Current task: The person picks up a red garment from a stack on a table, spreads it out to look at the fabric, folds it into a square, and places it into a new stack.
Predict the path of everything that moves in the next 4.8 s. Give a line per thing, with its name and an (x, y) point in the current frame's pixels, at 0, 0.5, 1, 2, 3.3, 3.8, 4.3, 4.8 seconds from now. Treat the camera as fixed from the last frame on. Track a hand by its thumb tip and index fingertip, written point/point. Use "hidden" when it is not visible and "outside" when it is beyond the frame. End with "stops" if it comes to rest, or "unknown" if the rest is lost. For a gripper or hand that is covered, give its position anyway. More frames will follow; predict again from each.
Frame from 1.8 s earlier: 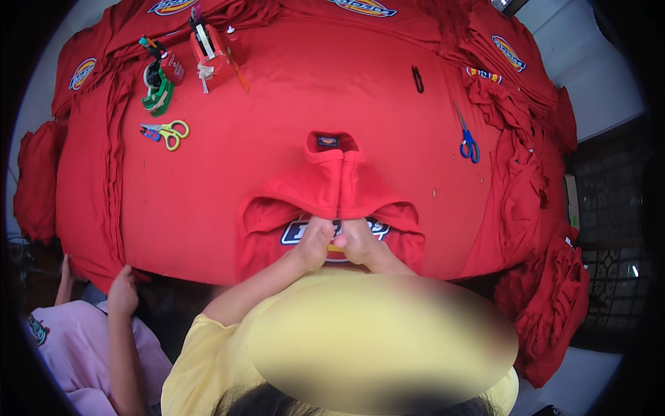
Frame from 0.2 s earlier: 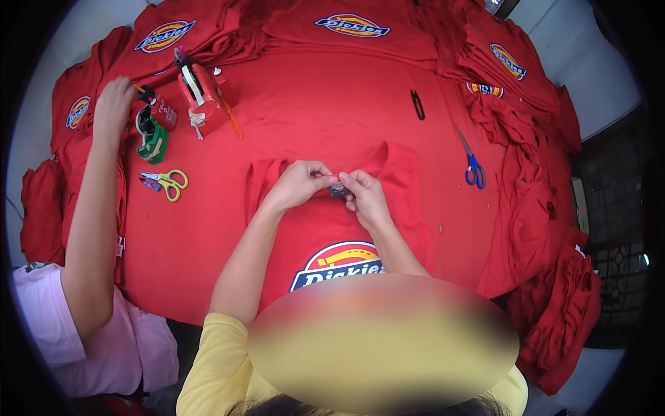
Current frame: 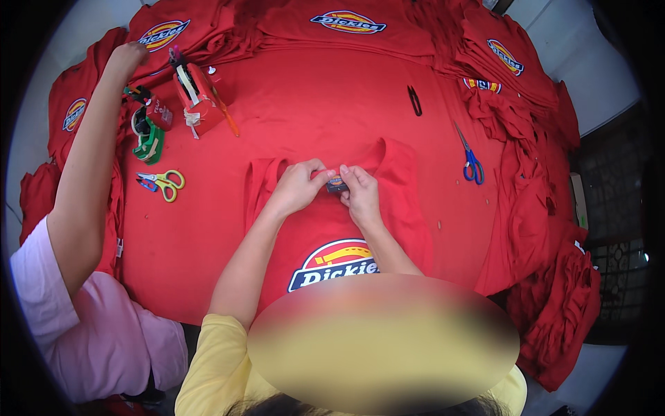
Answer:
red Dickies tank top: (335, 229) (334, 230) (342, 226) (331, 235) (319, 242) (349, 246) (361, 250) (342, 249)
left hand: (332, 173)/(322, 178) (323, 172)/(318, 180) (331, 179)/(332, 169) (259, 150)/(251, 146) (264, 298)/(253, 297) (333, 316)/(329, 299) (351, 307)/(339, 288) (268, 289)/(257, 288)
right hand: (344, 166)/(341, 179) (339, 167)/(333, 177) (383, 139)/(386, 134) (385, 133)/(389, 130) (241, 151)/(245, 145) (338, 155)/(332, 151) (367, 165)/(363, 162) (326, 145)/(321, 145)

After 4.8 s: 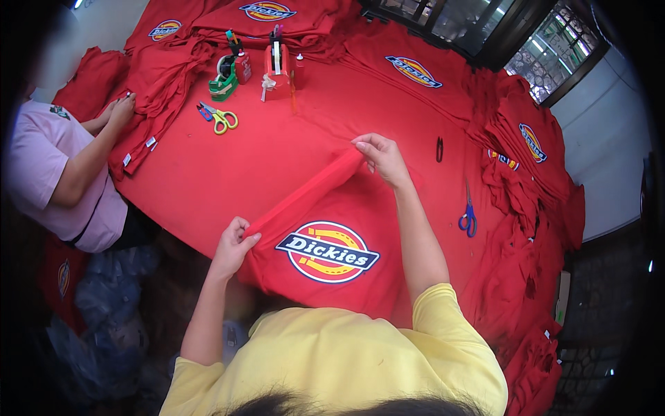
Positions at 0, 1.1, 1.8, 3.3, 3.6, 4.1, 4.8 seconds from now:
left hand: (258, 235)/(250, 230) (318, 166)/(320, 163) (310, 168)/(312, 162) (299, 160)/(292, 149) (297, 164)/(290, 152) (294, 163)/(289, 152) (300, 153)/(304, 147)
right hand: (358, 144)/(354, 144) (332, 151)/(328, 151) (327, 157)/(322, 154) (312, 156)/(311, 157) (310, 156)/(308, 160) (312, 161)/(309, 159) (307, 127)/(304, 120)

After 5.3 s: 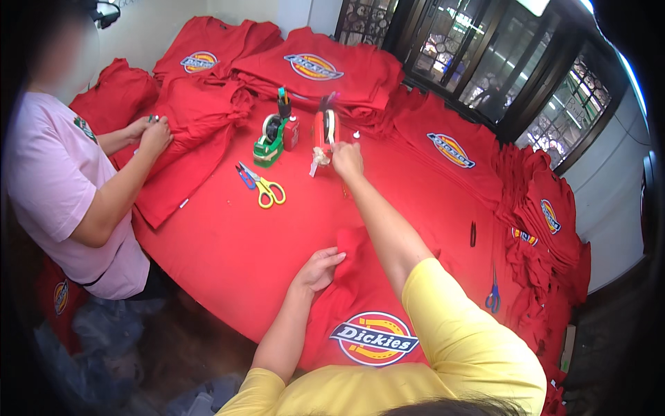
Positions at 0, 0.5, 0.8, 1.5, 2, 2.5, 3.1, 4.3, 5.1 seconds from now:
red Dickies tank top: (369, 307) (364, 311) (368, 311) (392, 322) (394, 324) (382, 325) (368, 324) (379, 323) (376, 320)
small piece of white tape: hidden (329, 141) (333, 147) (441, 286) (441, 287) (402, 277) (401, 260) (405, 265) (405, 265)
left hand: (343, 255)/(352, 249) (338, 252)/(347, 249) (341, 250)/(353, 246) (385, 260)/(403, 261) (390, 269)/(402, 269) (372, 239)/(382, 243) (277, 334)/(269, 328) (416, 301)/(422, 293) (353, 218)/(361, 225)
right hand: (335, 146)/(339, 145) (337, 144)/(337, 144) (344, 159)/(348, 155) (415, 271)/(421, 267) (409, 269)/(414, 271) (382, 263)/(391, 264) (395, 242)/(392, 244) (434, 336)/(440, 334) (423, 314)/(429, 314)

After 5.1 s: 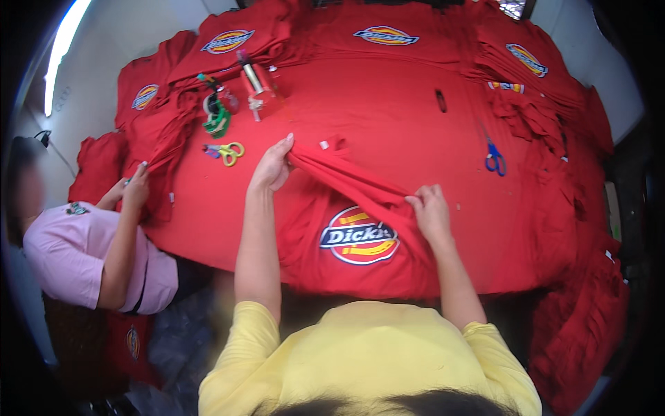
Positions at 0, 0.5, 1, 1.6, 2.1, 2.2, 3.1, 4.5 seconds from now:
red Dickies tank top: (359, 218) (355, 227) (363, 228) (355, 229) (351, 231) (351, 231) (394, 219) (583, 240)
small piece of white tape: (324, 145) (324, 145) (324, 145) (324, 145) (324, 145) (324, 145) (325, 158) hidden
left hand: (288, 134)/(301, 137) (263, 145)/(274, 147) (267, 153)/(276, 153) (249, 180)/(255, 176) (246, 180)/(251, 176) (246, 179)/(250, 175) (225, 226)/(229, 218) (225, 191)/(215, 166)
right hand: (412, 198)/(420, 196) (411, 197)/(413, 190) (428, 217)/(420, 218) (423, 205)/(424, 197) (421, 204)/(418, 195) (420, 205)/(416, 196) (520, 208)/(510, 206) (593, 296)/(602, 281)

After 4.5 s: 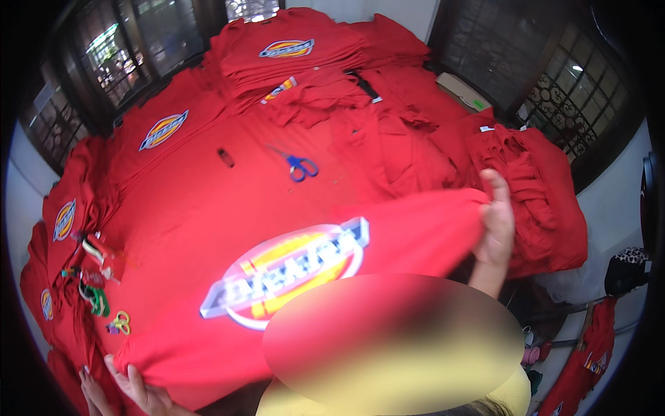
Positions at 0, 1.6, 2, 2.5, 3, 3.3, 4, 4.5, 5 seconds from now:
red Dickies tank top: (296, 276) (431, 95) stops
red Dickies tank top: (405, 156) (405, 156) (405, 156) (405, 156) (405, 156) (405, 156) (405, 156) (405, 156) (305, 214)
flat brown cardboard box: (463, 93) (477, 109) (518, 100) (536, 130) (491, 95) (469, 79) (468, 100) stops
left hand: (123, 364)/(107, 349) (417, 139)/(410, 131) (418, 137)/(412, 129) (473, 105)/(476, 115) (445, 73)/(440, 82) (400, 110)/(387, 101) (283, 325)/(257, 326) (284, 316)/(266, 308) (290, 281)/(277, 264)
right hand: (486, 203)/(487, 177) (485, 104)/(482, 109) (543, 101)/(540, 110) (564, 145)/(554, 147) (523, 105)/(513, 107) (495, 90)/(490, 93) (495, 95)/(500, 102) (380, 122)/(380, 116) (213, 264)/(200, 247)

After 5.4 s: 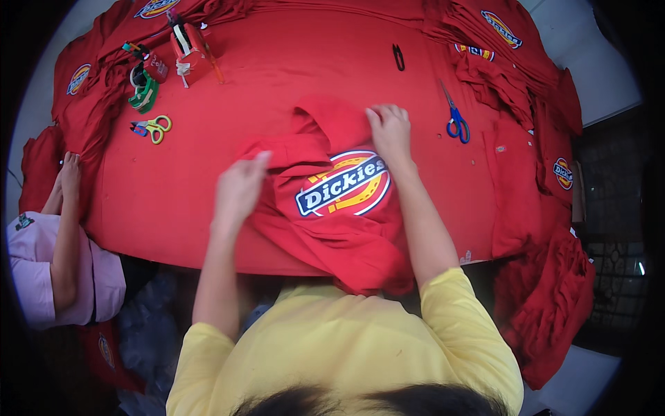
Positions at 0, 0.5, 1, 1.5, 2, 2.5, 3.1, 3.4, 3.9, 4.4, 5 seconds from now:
red Dickies tank top: (332, 198) (329, 285) (346, 306) (342, 307) (338, 248) (336, 182) (332, 183) (334, 179) (340, 192) (340, 200) (336, 211)
left hand: (268, 162)/(252, 168) (270, 259)/(273, 242) (204, 330)/(219, 308) (238, 347)/(264, 318) (162, 243)/(169, 208) (226, 96)/(239, 91) (238, 78)/(251, 80) (247, 73)/(261, 77) (331, 191)/(337, 169) (333, 233)/(350, 183) (224, 173)/(233, 173)
right hand: (367, 112)/(374, 107) (391, 282)/(400, 278) (466, 308)/(464, 300) (461, 304)/(430, 309) (503, 194)/(484, 191) (435, 90)/(418, 86) (419, 74)/(403, 76) (413, 73)/(399, 75) (343, 211)/(340, 182) (346, 250)/(333, 184) (449, 168)/(444, 178)

